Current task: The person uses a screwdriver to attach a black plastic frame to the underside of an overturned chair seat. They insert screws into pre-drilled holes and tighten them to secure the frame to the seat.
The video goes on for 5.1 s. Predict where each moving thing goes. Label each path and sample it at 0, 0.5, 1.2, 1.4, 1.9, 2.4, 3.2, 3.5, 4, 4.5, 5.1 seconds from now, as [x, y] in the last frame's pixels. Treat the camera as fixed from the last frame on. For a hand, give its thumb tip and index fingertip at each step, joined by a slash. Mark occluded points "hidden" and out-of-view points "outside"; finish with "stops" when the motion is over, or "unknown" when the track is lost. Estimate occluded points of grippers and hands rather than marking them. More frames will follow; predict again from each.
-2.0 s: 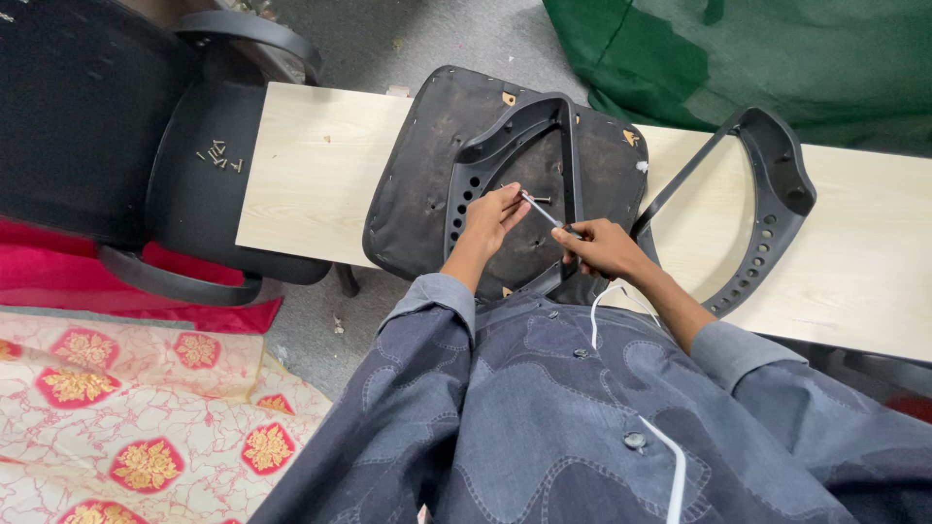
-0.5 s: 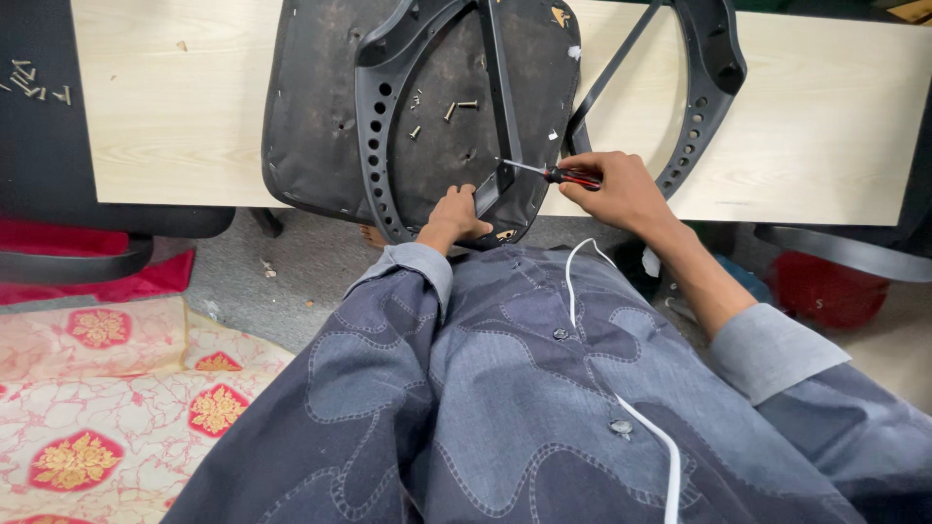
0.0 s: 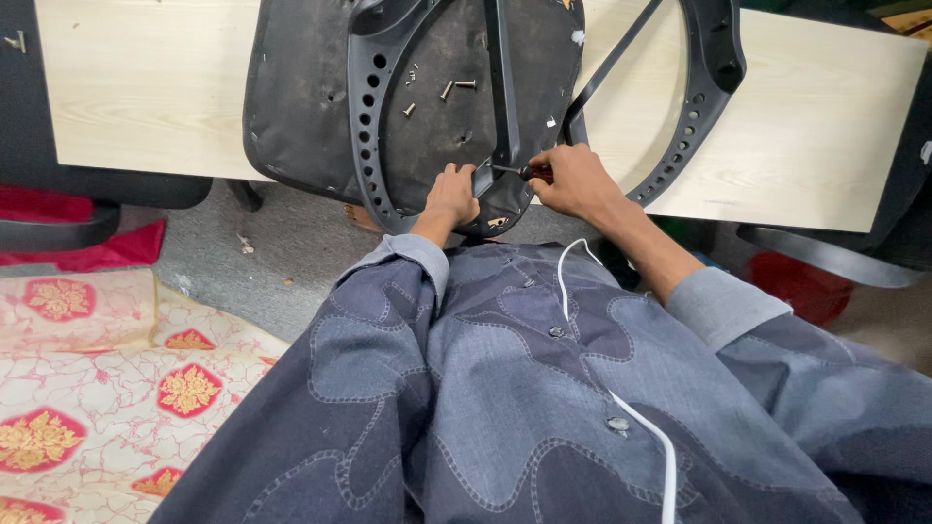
red and black screwdriver: [530, 172] [526, 171] [528, 169] [532, 161] [520, 164] [527, 161] [498, 117] [510, 86] [527, 87] [538, 94] [546, 90]
black plastic armrest frame: [373, 76] [373, 76] [376, 79] [379, 75] [382, 78] [383, 81] [383, 72] [412, 89] [456, 113] [463, 133] [465, 134]
left hand: [469, 202]/[472, 167] [471, 202]/[475, 169] [473, 211]/[476, 171] [475, 209]/[478, 172] [480, 209]/[476, 175] [475, 214]/[478, 177] [493, 211]/[492, 169] [517, 215]/[507, 159] [578, 201]/[546, 162] [586, 193]/[553, 171] [592, 192]/[554, 166]
right hand: [535, 182]/[534, 162] [534, 176]/[529, 162] [527, 164]/[537, 181] [527, 179]/[544, 158] [524, 149]/[536, 154] [528, 172]/[521, 146] [473, 134]/[498, 103] [478, 100]/[486, 81] [524, 119]/[514, 86] [539, 112]/[511, 88] [545, 125]/[526, 91]

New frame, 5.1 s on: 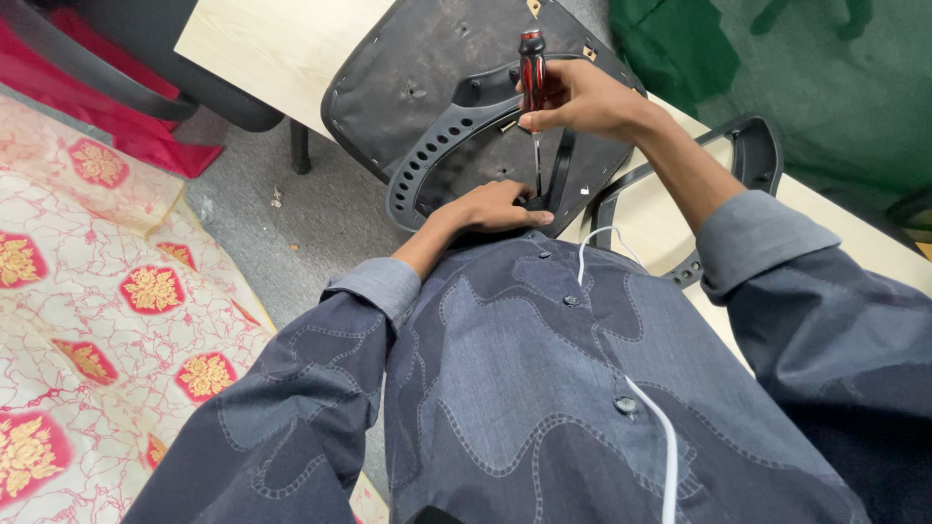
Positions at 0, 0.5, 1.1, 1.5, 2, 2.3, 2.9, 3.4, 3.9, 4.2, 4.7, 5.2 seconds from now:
red and black screwdriver: [533, 99] [527, 95] [513, 99] [518, 95] [529, 92] [522, 91] [521, 94] [533, 90] [535, 92] [520, 95] stops
left hand: [548, 220]/[526, 195] [546, 220]/[525, 194] [544, 220]/[523, 194] [542, 220]/[523, 196] [544, 221]/[523, 197] [543, 221]/[522, 202] [544, 221]/[521, 208] [544, 222]/[521, 201] [539, 187]/[519, 205] [535, 196]/[524, 188] [534, 188]/[520, 184] [534, 196]/[523, 191]
right hand: [522, 127]/[517, 96] [527, 129]/[535, 96] [513, 130]/[506, 98] [516, 121]/[501, 106] [525, 120]/[529, 97] [523, 124]/[505, 104] [520, 127]/[506, 105] [520, 129]/[515, 108] [527, 134]/[527, 109] [513, 138]/[506, 113] [515, 130]/[513, 108] [514, 115]/[504, 101]

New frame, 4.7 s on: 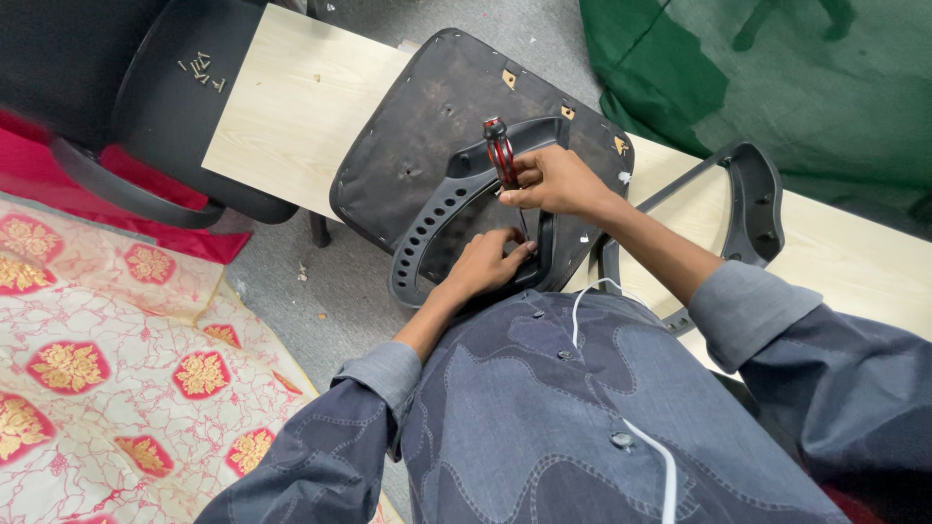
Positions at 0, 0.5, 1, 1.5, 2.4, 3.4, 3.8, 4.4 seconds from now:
red and black screwdriver: [505, 167] [505, 169] [513, 182] [510, 175] [512, 195] [518, 182] stops
right hand: [506, 199]/[502, 179] [503, 188]/[493, 176] [483, 159]/[494, 172] [475, 143]/[496, 173] [473, 188]/[513, 187] [481, 145]/[504, 165] [472, 160]/[511, 167] [479, 163]/[520, 167]

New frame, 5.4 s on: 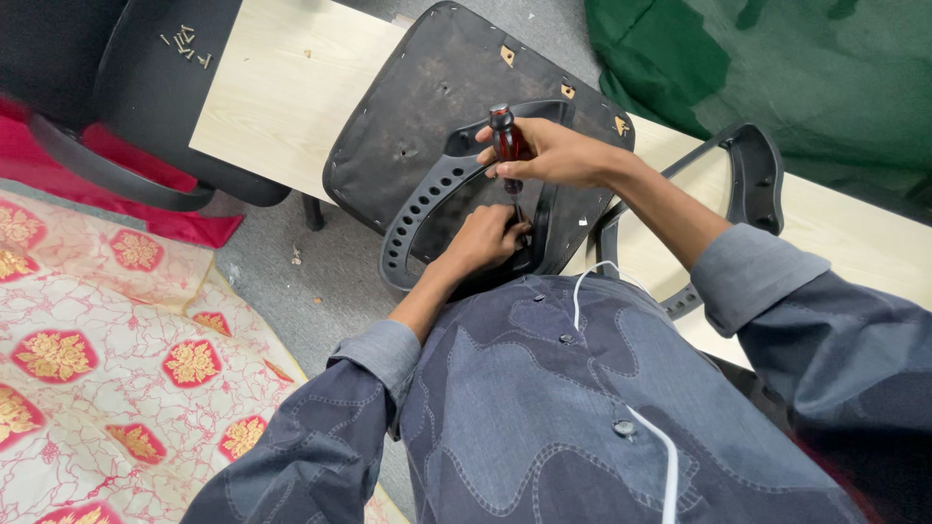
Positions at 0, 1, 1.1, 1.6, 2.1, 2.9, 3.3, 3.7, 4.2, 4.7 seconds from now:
red and black screwdriver: [508, 157] [512, 161] [514, 164] [518, 159] [513, 178] [534, 178] [528, 177] [522, 189] [526, 192] [530, 190]
left hand: [524, 227]/[522, 228] [527, 227]/[520, 223] [527, 230]/[520, 226] [528, 227]/[524, 229] [527, 229]/[524, 237] [526, 274]/[523, 261] [531, 273]/[519, 277] stops
right hand: [501, 170]/[483, 143] [485, 126]/[495, 143] [481, 127]/[510, 143] [489, 124]/[504, 148] [474, 146]/[512, 162] [522, 195]/[523, 182] [509, 199]/[516, 181] [503, 203]/[507, 194] [525, 197]/[521, 191] [519, 182]/[540, 185]

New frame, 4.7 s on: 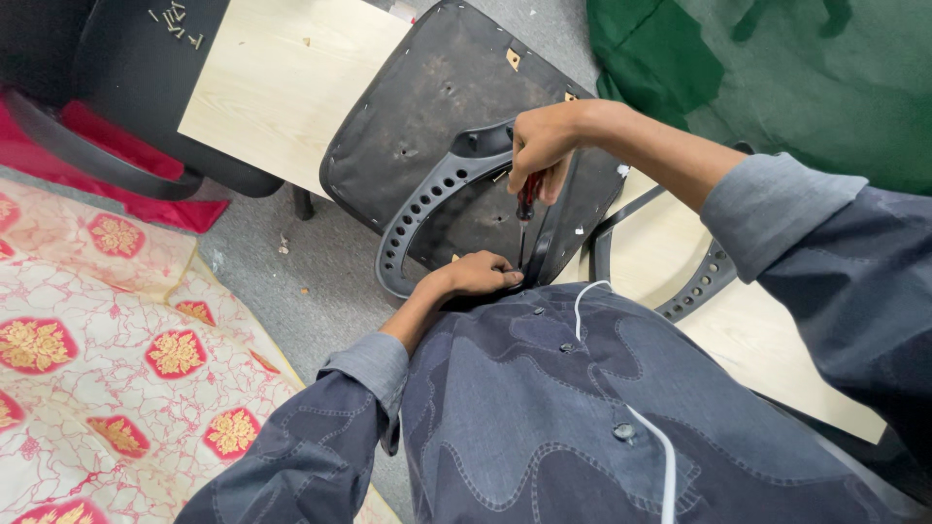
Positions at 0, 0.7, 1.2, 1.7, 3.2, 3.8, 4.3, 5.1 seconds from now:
right hand: [518, 188]/[539, 192] [535, 203]/[544, 198] [542, 211]/[525, 191] [530, 209]/[551, 204] [518, 203]/[558, 193] [521, 206]/[558, 192] [535, 203]/[537, 192] [546, 203]/[539, 190]

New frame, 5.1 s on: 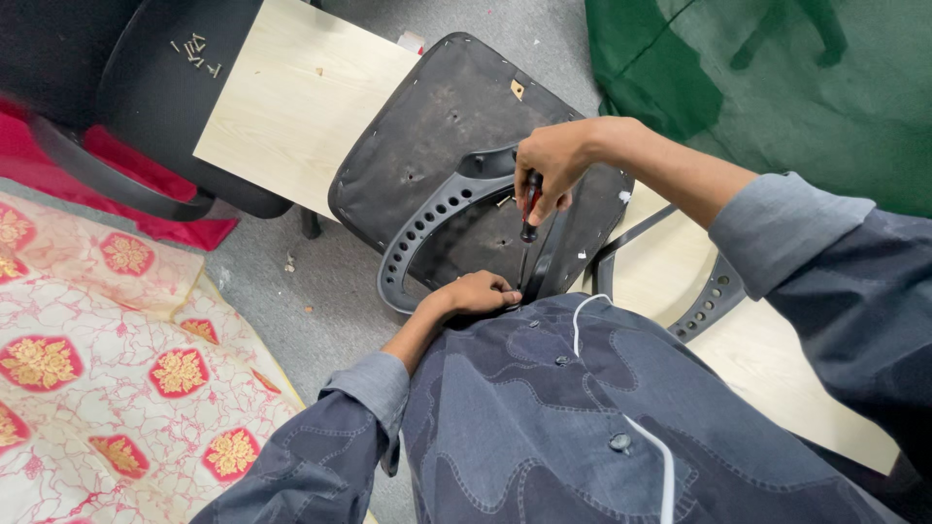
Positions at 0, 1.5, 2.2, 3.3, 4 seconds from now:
red and black screwdriver: [529, 221] [531, 223] [534, 217] [532, 272] [536, 277]
black plastic armrest frame: [454, 191] [456, 192] [459, 191] [450, 162] [452, 167]
metal screw: hidden hidden hidden [484, 220] [500, 202]
left hand: [519, 298]/[509, 299] [516, 304]/[508, 298] [521, 314]/[518, 294] [475, 301]/[474, 275] [498, 208]/[496, 201]
right hand: [539, 222]/[533, 210] [540, 227]/[534, 213] [525, 220]/[556, 208] [533, 278]/[543, 272] [539, 284]/[543, 277]

